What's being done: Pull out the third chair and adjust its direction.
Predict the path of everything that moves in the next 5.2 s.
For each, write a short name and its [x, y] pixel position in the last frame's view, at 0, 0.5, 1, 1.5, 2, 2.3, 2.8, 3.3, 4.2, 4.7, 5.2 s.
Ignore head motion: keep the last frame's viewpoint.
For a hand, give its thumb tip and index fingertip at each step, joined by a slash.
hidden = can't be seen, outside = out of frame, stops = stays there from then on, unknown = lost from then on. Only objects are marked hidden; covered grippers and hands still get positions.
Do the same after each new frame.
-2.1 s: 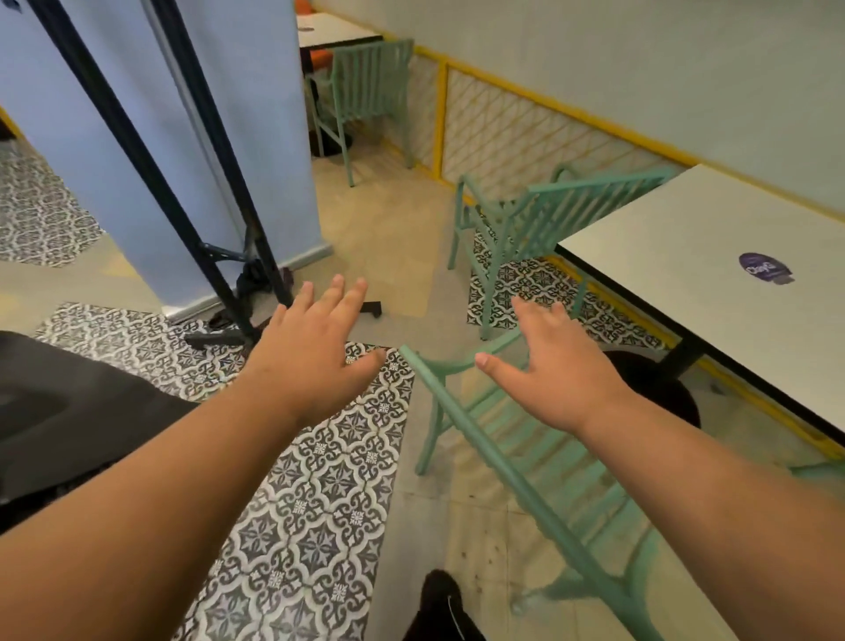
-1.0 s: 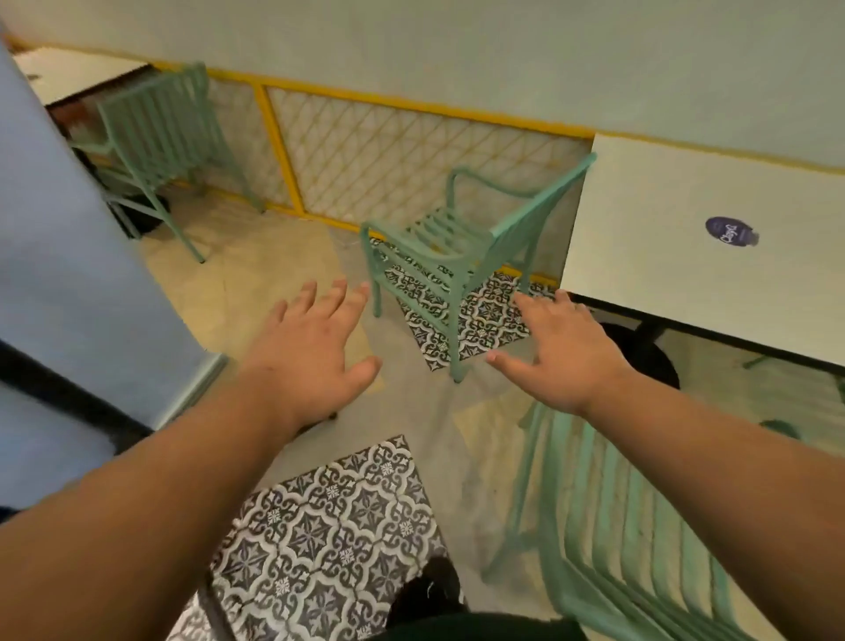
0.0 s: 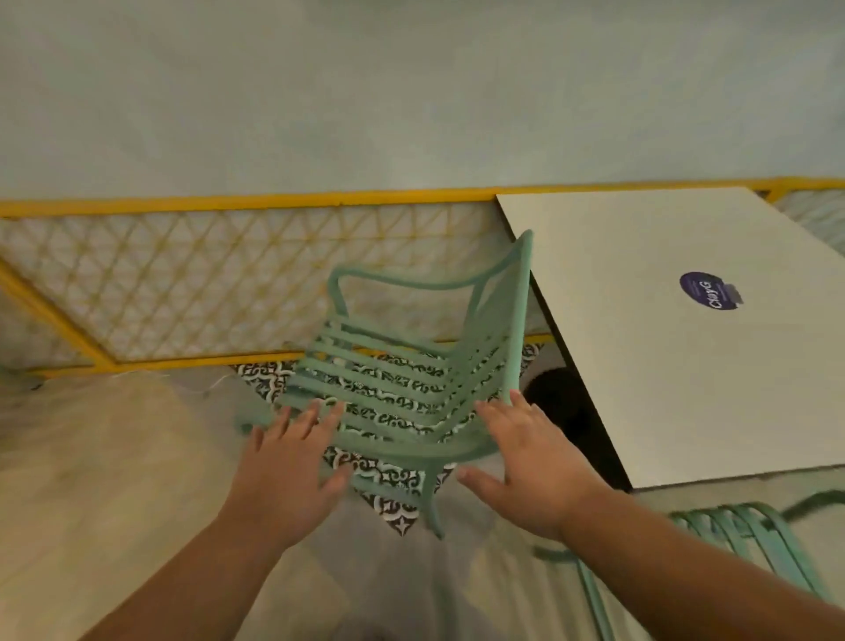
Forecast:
green slatted armchair: [416, 377] [416, 377] [416, 377] [417, 383] [415, 386] [416, 393] [403, 391] [395, 388] [395, 384] [400, 384] [383, 393]
left hand: [348, 459]/[336, 394] [381, 423]/[367, 372] [392, 437]/[375, 387] [401, 461]/[388, 459] [378, 459]/[387, 464] [368, 463]/[376, 464] [332, 457]/[339, 457] [318, 451]/[327, 450] [429, 429]/[423, 389] [404, 435]/[413, 404] [364, 452]/[378, 416]
right hand: [455, 466]/[473, 393] [445, 426]/[450, 385] [439, 425]/[469, 422] [440, 423]/[489, 434] [437, 426]/[487, 438] [421, 432]/[472, 444] [360, 436]/[403, 456] [339, 446]/[372, 465] [438, 386]/[465, 364] [435, 402]/[467, 377] [396, 414]/[439, 393]

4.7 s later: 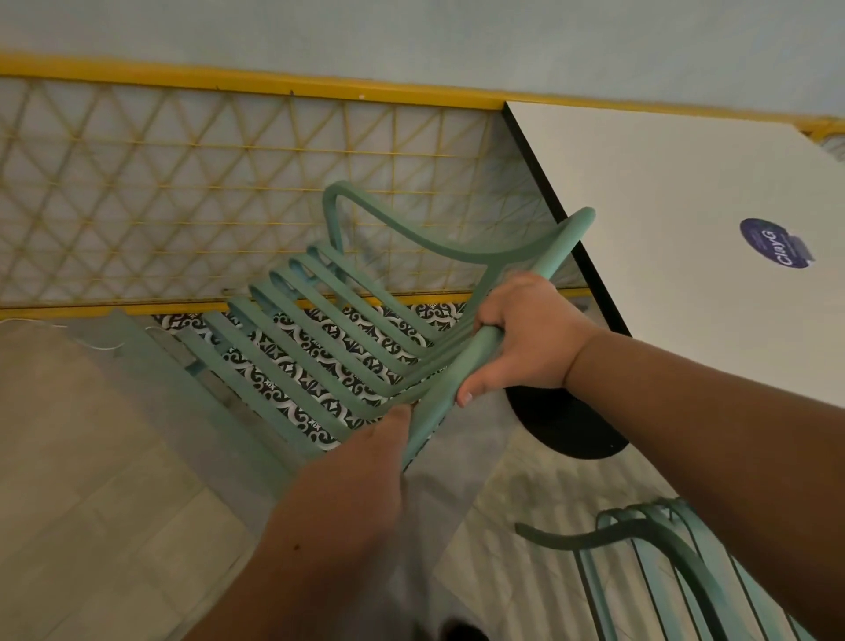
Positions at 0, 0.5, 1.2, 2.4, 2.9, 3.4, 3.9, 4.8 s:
green slatted armchair: [376, 350] [352, 366] [296, 367] [347, 317] [359, 333] [360, 335] [353, 340] [343, 356]
left hand: [396, 448]/[410, 396] [328, 477]/[352, 415] [219, 457]/[241, 443] [438, 360]/[429, 357] [431, 390]/[425, 392] [383, 405]/[351, 404] [345, 401]/[314, 399] [285, 422]/[233, 391]
right hand: [451, 397]/[493, 352] [387, 419]/[452, 378] [303, 419]/[386, 390] [480, 346]/[541, 331] [486, 390]/[550, 379] [437, 412]/[508, 410] [407, 425]/[482, 429] [337, 450]/[412, 477]

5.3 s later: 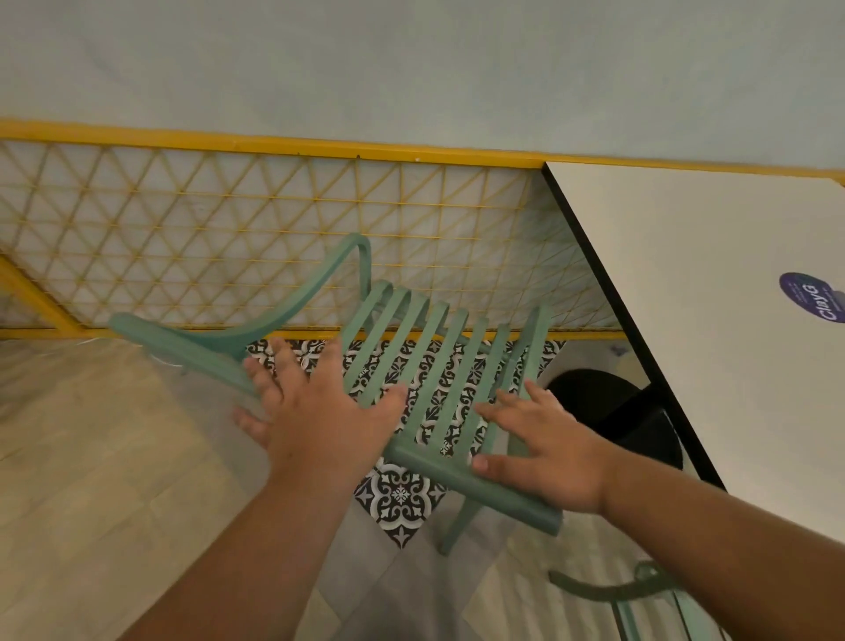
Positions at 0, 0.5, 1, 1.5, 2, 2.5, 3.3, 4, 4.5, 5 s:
green slatted armchair: [407, 390] [404, 395] [387, 398] [380, 392] [375, 389] [379, 391] [386, 393] [382, 390] [385, 386] [377, 376]
left hand: [400, 386]/[335, 337] [367, 399]/[329, 341] [308, 388]/[285, 326] [286, 365]/[291, 309] [279, 346]/[229, 283] [288, 388]/[231, 336] [260, 364]/[222, 304] [241, 331]/[221, 270] [243, 322]/[223, 263] [126, 301]/[138, 220]
right hand: [466, 462]/[472, 398] [447, 471]/[452, 499] [359, 466]/[372, 498] [312, 442]/[330, 474] [319, 433]/[332, 463] [447, 471]/[450, 440] [416, 476]/[437, 476] [378, 477]/[410, 474] [378, 472]/[406, 474] [327, 343]/[407, 321]

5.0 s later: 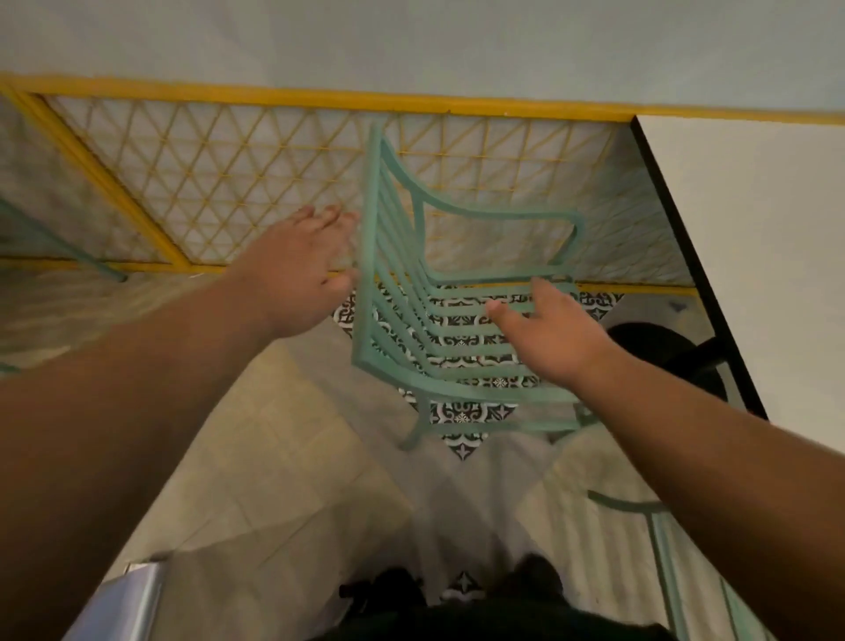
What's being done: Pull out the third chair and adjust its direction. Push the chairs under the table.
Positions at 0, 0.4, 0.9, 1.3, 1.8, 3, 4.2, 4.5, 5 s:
green slatted armchair: [456, 328] [456, 328] [456, 328] [456, 328] [456, 328] [493, 295] [586, 294] [585, 295] outside
left hand: [355, 261]/[351, 200] [344, 184]/[353, 125] [358, 156]/[380, 117] [393, 127]/[422, 92] [403, 144]/[446, 123] [416, 182]/[417, 175] [529, 170]/[519, 168] [530, 171]/[520, 169] [547, 159]/[590, 154]
right hand: [486, 296]/[530, 279] [491, 238]/[537, 222] [447, 227]/[503, 233] [444, 226]/[507, 242] [409, 218]/[462, 254] [410, 234]/[415, 292] [528, 219]/[533, 280] [528, 217]/[533, 281] [583, 188]/[626, 236]

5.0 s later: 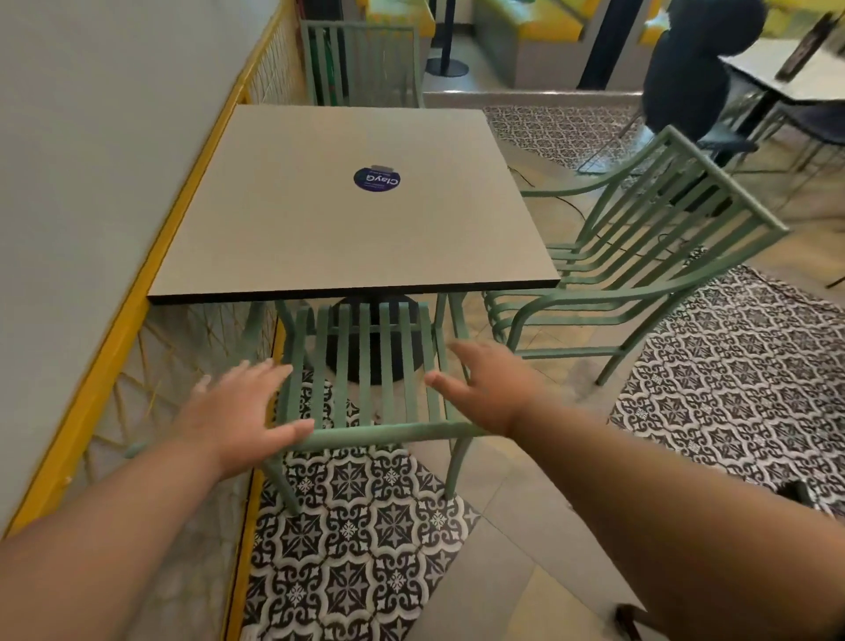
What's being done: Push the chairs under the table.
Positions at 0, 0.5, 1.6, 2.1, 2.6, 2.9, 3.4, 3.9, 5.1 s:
green slatted armchair: [607, 271] [607, 271] [607, 271] [607, 271] [607, 271] [607, 271] [607, 271] [607, 271] [613, 207]
left hand: [320, 415]/[290, 361] [496, 381]/[479, 296] [703, 235]/[684, 196] [764, 198]/[731, 168] [761, 170]/[716, 153] [764, 141]/[718, 128] [759, 137]/[728, 129] [749, 168]/[712, 188] [710, 156]/[697, 194]
right hand: [423, 377]/[445, 342] [582, 433]/[609, 380] [796, 243]/[780, 235] outside/[820, 187] [820, 157]/[784, 143] [806, 124]/[761, 121] [764, 102]/[711, 105] [710, 142]/[662, 152] [686, 136]/[651, 146]

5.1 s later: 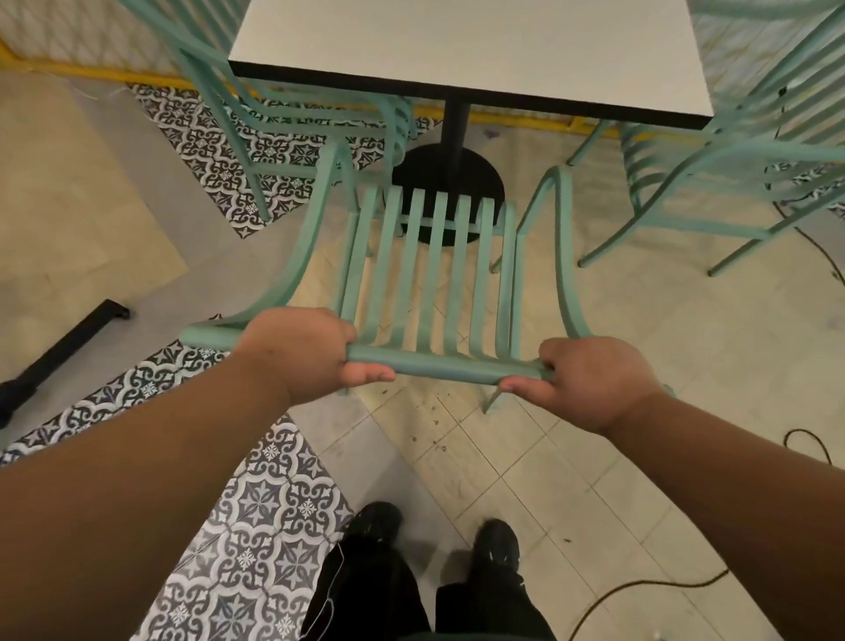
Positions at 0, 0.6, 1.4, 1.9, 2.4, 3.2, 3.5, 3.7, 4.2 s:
green slatted armchair: [429, 297] [439, 246] [438, 228] [464, 273] stops
left hand: [390, 381]/[337, 359] [434, 282]/[370, 280] [431, 227]/[384, 222] [469, 139]/[444, 54] [791, 219]/[785, 140] outside outside outside outside
right hand: [508, 391]/[553, 381] [534, 285]/[581, 285] [519, 238]/[567, 245] [654, 195]/[691, 154] outside outside outside outside outside

